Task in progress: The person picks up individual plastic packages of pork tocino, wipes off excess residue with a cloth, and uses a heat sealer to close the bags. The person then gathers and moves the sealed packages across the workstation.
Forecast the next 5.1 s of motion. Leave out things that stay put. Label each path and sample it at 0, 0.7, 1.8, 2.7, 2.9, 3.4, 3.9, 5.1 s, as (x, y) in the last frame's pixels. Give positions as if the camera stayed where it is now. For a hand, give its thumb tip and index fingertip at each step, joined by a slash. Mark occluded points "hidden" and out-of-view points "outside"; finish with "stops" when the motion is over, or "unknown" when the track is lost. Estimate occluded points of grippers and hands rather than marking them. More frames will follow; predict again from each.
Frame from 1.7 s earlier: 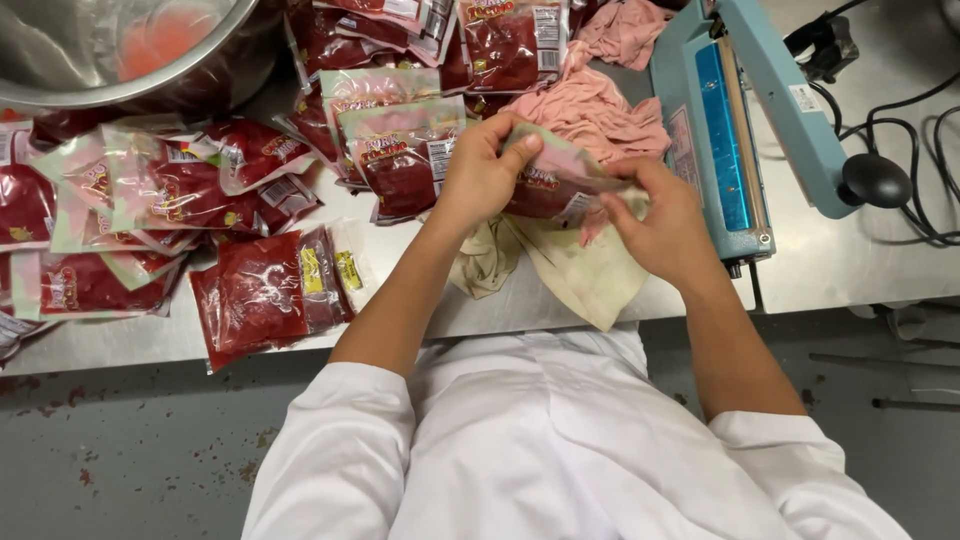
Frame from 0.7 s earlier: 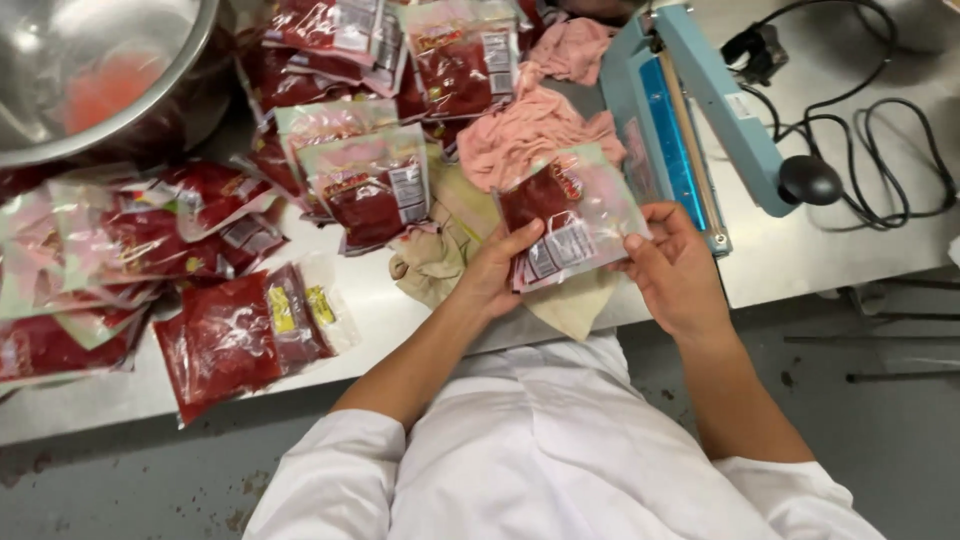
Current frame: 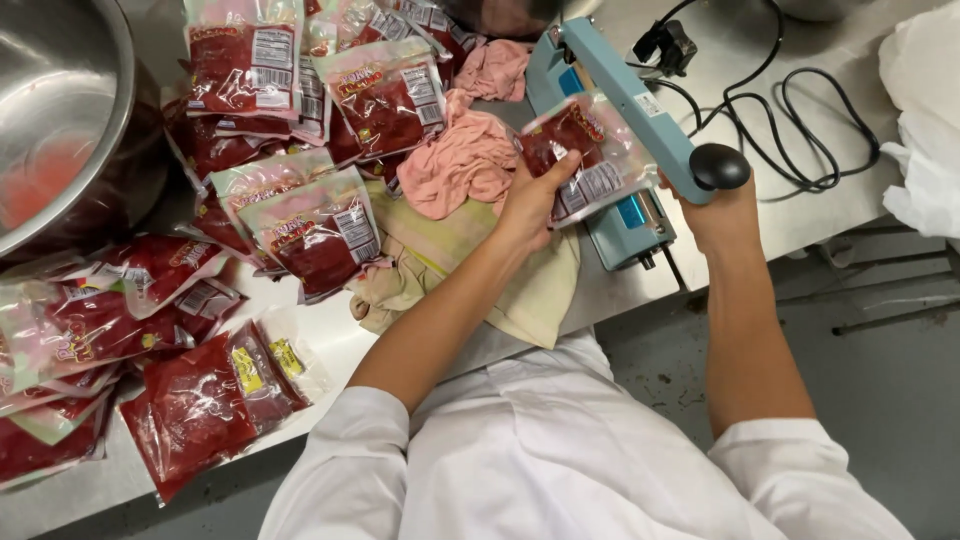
clear pork tocino pouch: (585, 156) (578, 137) (579, 135) (579, 134) (577, 136) (577, 137) (570, 137) (565, 141)
left hand: (587, 148)/(564, 141) (573, 125)/(545, 123) (572, 127)/(553, 122) (568, 128)/(556, 123) (572, 129)/(556, 123) (571, 131)/(555, 124) (569, 133)/(554, 124) (546, 121)/(555, 126)
right hand: (676, 172)/(666, 174) (679, 135)/(671, 128) (724, 59)/(696, 73) (659, 140)/(644, 132) (667, 132)/(641, 138) (714, 64)/(701, 85) (688, 138)/(673, 114) (681, 175)/(657, 142)

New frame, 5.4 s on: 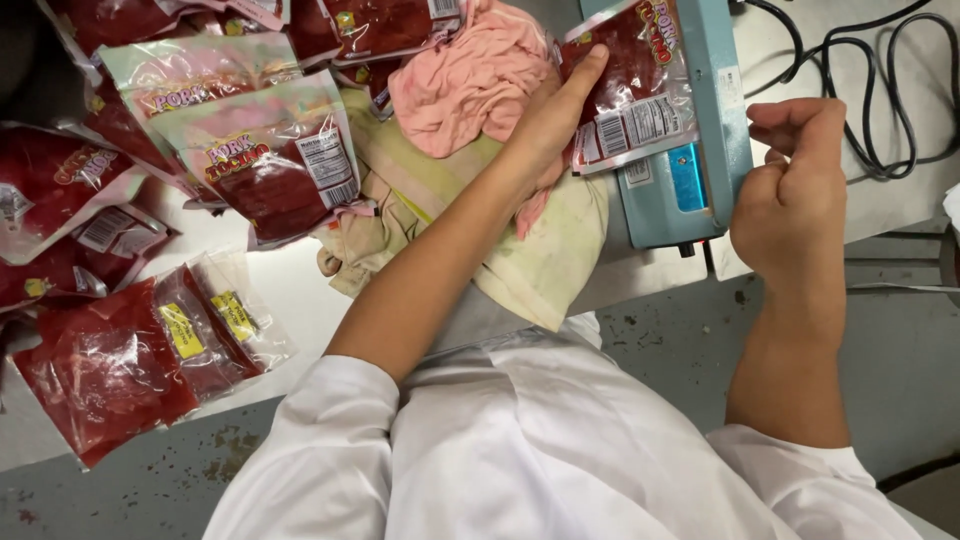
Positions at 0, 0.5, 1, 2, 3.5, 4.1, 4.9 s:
clear pork tocino pouch: (627, 84) (628, 83) (629, 80) (626, 74) (636, 58) (625, 69) (606, 179)
blue heat sealer with black knob: (698, 117) (694, 117) (692, 117) (692, 110) (707, 117) (691, 85) (691, 85)
left hand: (603, 48)/(592, 62) (599, 44)/(611, 58) (623, 62)/(626, 61) (613, 59)/(614, 59) (632, 55)/(613, 47) (621, 57)/(622, 64) (592, 190)/(586, 161)
right hand: (782, 171)/(767, 120) (778, 167)/(760, 118) (780, 170)/(761, 123) (781, 168)/(765, 122) (859, 76)/(857, 41) (743, 138)/(751, 99) (717, 234)/(716, 249)

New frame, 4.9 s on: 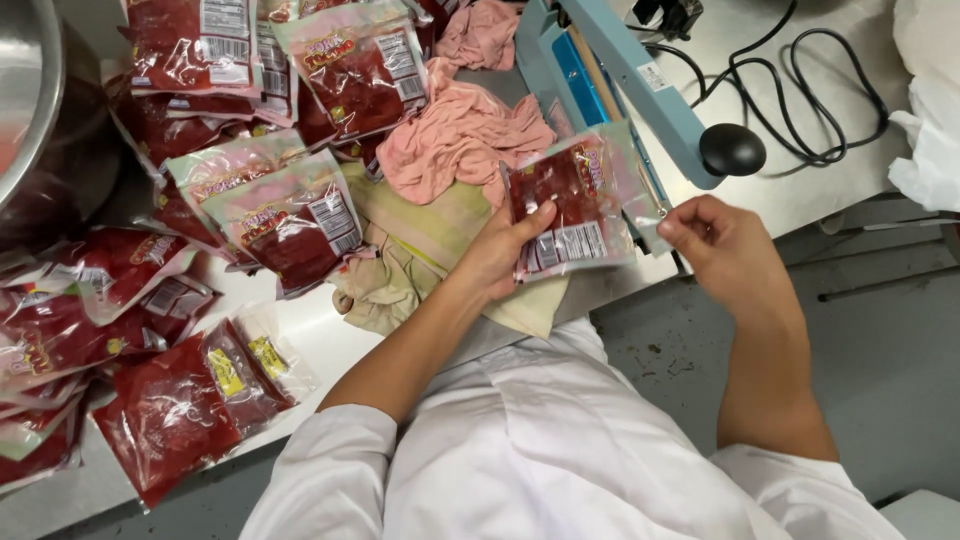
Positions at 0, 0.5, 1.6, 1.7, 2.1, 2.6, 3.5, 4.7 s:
clear pork tocino pouch: (574, 202) (360, 85) (205, 27) stops
clear pork tocino pouch: (288, 222) (288, 222) (441, 190) (433, 168) (409, 146) (421, 152) (418, 168) (174, 125)
left hand: (552, 206)/(548, 187) (264, 174)/(289, 124) (423, 252)/(398, 224) (417, 238)/(389, 214) (350, 158)/(343, 143) (345, 155)/(335, 143) (330, 150)/(344, 156) outside/(29, 136)
right hand: (662, 224)/(667, 237) (484, 162)/(471, 139) (441, 246)/(458, 226) (424, 226)/(434, 193) (425, 145)/(426, 134) (451, 128)/(465, 129) (447, 124)/(446, 129) (459, 115)/(445, 106)

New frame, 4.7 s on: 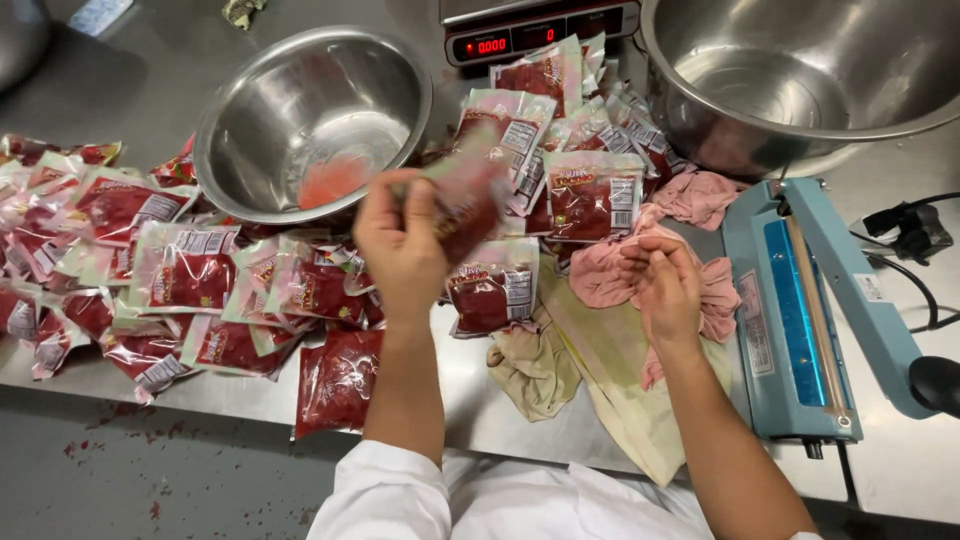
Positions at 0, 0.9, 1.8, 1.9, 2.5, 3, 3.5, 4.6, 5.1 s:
clear pork tocino pouch: (465, 195) (585, 254) (722, 206) (723, 208) (725, 230) (741, 226) stops
clear pork tocino pouch: (492, 288) (492, 288) (492, 288) (492, 288) (492, 288) (492, 288) (492, 288) (490, 261) (482, 258)
left hand: (420, 182)/(431, 186) (451, 306)/(441, 250) (378, 376)/(380, 342) (345, 387)/(346, 353) (336, 421)/(339, 387) (487, 328)/(499, 305) (467, 345)/(480, 325) (454, 232)/(452, 230) (443, 239)/(442, 237)
right hand: (657, 253)/(648, 242) (603, 268)/(614, 251) (715, 243)/(734, 232) (712, 254)/(735, 238) (674, 316)/(680, 288) (590, 293)/(586, 278) (574, 306)/(570, 279) (511, 243)/(517, 234) (503, 176)/(500, 161)

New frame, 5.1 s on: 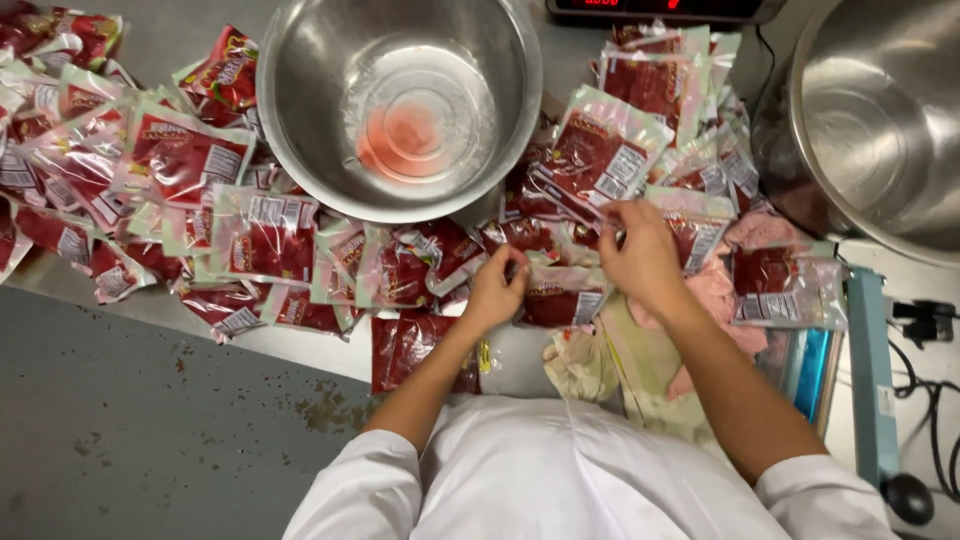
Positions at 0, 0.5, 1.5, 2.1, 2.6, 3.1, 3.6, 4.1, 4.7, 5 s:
clear pork tocino pouch: (600, 154) (621, 166) (635, 204) (604, 221) stops
steel bowl with red residue: (399, 98) (404, 95) (376, 78) stops
clear pork tocino pouch: (653, 78) (653, 78) (653, 78) (665, 89) (703, 72) (726, 71) (742, 60) (746, 61) (750, 50) (754, 63)
bright red printed tocino pouch: hidden hidden (546, 164) hidden hidden hidden hidden hidden (522, 152) (525, 151)
left hand: (528, 270)/(527, 266) (460, 192)/(488, 195) (557, 198)/(567, 180) (564, 169)/(566, 166) (564, 193)/(562, 186) (553, 188)/(561, 190) (545, 196)/(559, 195) (545, 197)/(557, 195) (632, 110)/(631, 115) (634, 152)/(628, 157)
right hand: (603, 232)/(602, 213) (543, 167)/(556, 163) (568, 208)/(574, 190) (592, 140)/(596, 133) (620, 138)/(638, 145) (611, 121)/(616, 118) (642, 112)/(670, 122) (650, 115)/(666, 126) (680, 121)/(678, 119) (710, 111)/(701, 108)

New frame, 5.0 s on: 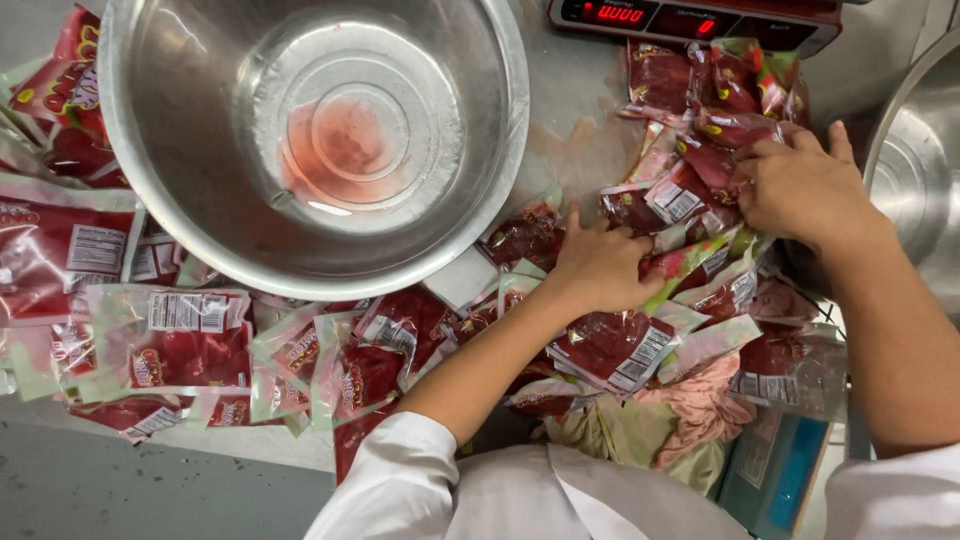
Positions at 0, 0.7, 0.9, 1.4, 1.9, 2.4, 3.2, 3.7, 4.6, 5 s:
bright red printed tocino pouch: hidden (657, 173) (653, 164) (644, 147) (620, 175) (596, 162) (619, 156) stops
bright red printed tocino pouch: (525, 235) (520, 235) (521, 244) (536, 257) (536, 257) (536, 257) (537, 197) (528, 198) stops
left hand: (668, 271)/(649, 252) (645, 229)/(619, 199) (604, 246)/(600, 215) (495, 330)/(510, 312) (507, 332)/(526, 316) (523, 308)/(543, 292) (557, 268)/(552, 240) (481, 343)/(478, 304) (413, 516)/(407, 462) (339, 485)/(311, 471)
right hand: (745, 195)/(730, 180) (673, 223)/(687, 198) (680, 191)/(679, 190) (647, 177)/(617, 195) (665, 174)/(664, 180) (590, 203)/(600, 204) (635, 226)/(623, 208) (701, 277)/(704, 246) (440, 408)/(432, 378) (429, 385)/(424, 371)

